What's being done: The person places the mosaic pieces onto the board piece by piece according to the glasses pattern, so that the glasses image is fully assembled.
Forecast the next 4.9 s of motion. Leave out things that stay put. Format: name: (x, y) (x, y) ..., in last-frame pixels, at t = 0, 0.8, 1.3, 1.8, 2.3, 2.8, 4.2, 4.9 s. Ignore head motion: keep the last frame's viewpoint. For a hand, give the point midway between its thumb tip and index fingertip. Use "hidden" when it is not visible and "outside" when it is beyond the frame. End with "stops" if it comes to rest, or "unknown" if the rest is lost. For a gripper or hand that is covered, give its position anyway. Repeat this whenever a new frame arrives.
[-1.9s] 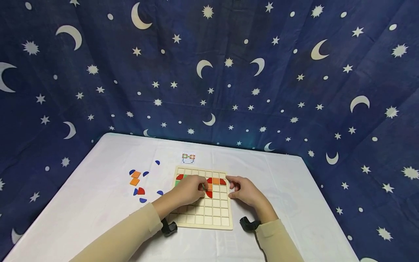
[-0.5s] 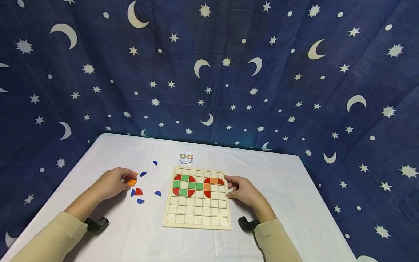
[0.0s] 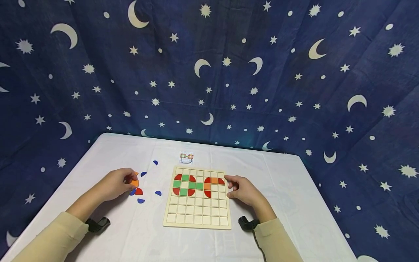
orange square tile: (135, 183) (158, 181) (187, 188) (211, 190) (215, 193) stops
left hand: (135, 187) (159, 185) (189, 190) (213, 193) (217, 196) (216, 198) (150, 186) (141, 192)

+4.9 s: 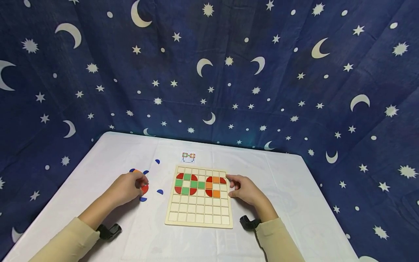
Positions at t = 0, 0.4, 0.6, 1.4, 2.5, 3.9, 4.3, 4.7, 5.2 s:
red quarter-circle tile: (145, 189) (146, 187) (148, 187) (182, 188) (223, 194) stops
left hand: (143, 190) (145, 191) (147, 191) (182, 191) (224, 197) (209, 189) (188, 184) (160, 180) (137, 174)

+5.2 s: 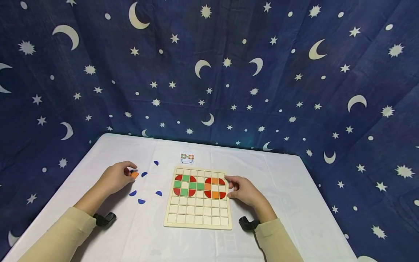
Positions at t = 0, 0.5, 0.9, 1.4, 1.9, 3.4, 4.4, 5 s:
orange square tile: (134, 175) (135, 174) (135, 177) (146, 176) (169, 179) (223, 187) stops
left hand: (136, 175) (134, 176) (136, 179) (147, 179) (170, 182) (224, 190) (211, 182) (170, 173)

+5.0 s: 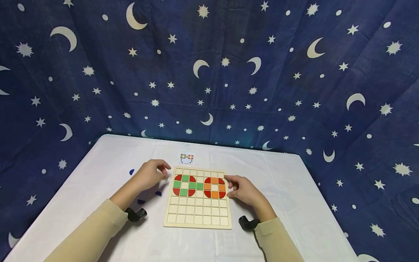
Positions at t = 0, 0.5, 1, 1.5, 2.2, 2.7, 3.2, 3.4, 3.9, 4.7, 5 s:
blue semicircle tile: (132, 172) (131, 171) (131, 171) (131, 172) (137, 175) (157, 189) (171, 197) (174, 198) stops
left hand: (169, 173) (139, 173) (132, 174) (132, 175) (138, 177) (158, 192) (173, 201) (175, 202) (175, 202) (154, 184) (145, 177)

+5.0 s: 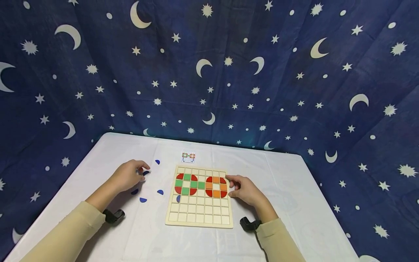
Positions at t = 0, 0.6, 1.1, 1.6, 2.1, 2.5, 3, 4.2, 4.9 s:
blue semicircle tile: (145, 172) (147, 174) (152, 179) (167, 198) (175, 206) stops
blue semicircle tile: (143, 200) (143, 200) (143, 200) (143, 200) (143, 200) (143, 200) (143, 200) (144, 200) (173, 209)
left hand: (147, 176) (148, 178) (154, 183) (168, 202) (176, 210) (174, 209) (175, 209) (144, 204) (172, 213)

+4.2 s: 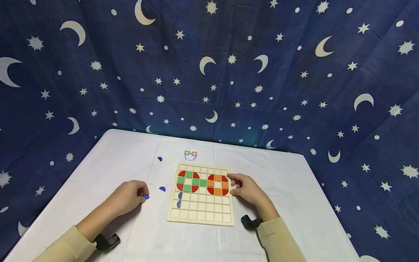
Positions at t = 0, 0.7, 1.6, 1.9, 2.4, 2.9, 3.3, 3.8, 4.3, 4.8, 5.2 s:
blue semicircle tile: (146, 196) (175, 206) (183, 214) (183, 215) (182, 214) (182, 214) (182, 214) (182, 214) (182, 214) (182, 214) hidden
blue semicircle tile: (162, 188) (162, 188) (162, 188) (162, 188) (162, 188) (162, 188) (163, 188) (165, 187) (170, 188) (194, 195) (214, 201)
left hand: (146, 201) (174, 210) (184, 215) (184, 218) (178, 211) (161, 196) (163, 193) (165, 191) (171, 191) (195, 197) (215, 203)

